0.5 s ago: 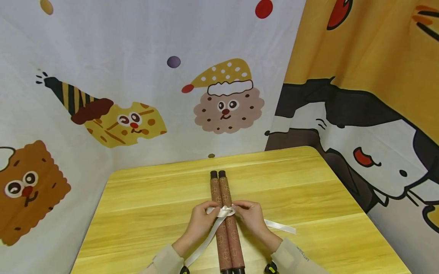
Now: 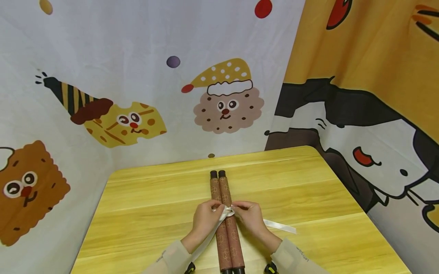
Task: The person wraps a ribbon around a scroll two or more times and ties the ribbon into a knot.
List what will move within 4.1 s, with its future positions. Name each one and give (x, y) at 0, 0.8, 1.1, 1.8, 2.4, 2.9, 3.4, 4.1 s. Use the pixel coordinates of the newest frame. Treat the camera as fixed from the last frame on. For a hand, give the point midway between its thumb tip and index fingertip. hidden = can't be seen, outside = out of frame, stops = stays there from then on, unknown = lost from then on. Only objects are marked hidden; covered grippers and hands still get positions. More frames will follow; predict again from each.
left hand: (224, 206) (226, 209) (224, 207) (223, 205) (225, 206) (226, 210) (226, 212) (226, 216)
right hand: (233, 207) (232, 207) (232, 207) (228, 208) (225, 208) (226, 209) (226, 207) (221, 209)

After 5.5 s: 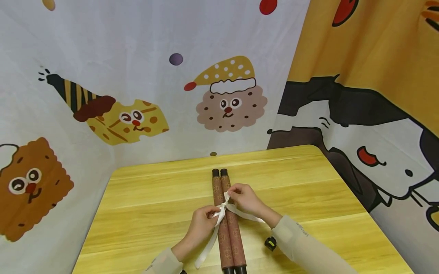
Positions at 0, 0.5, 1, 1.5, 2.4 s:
left hand: (221, 215) (216, 215) (212, 216) (206, 215) (202, 215)
right hand: (229, 194) (235, 192) (240, 191) (247, 194) (254, 203)

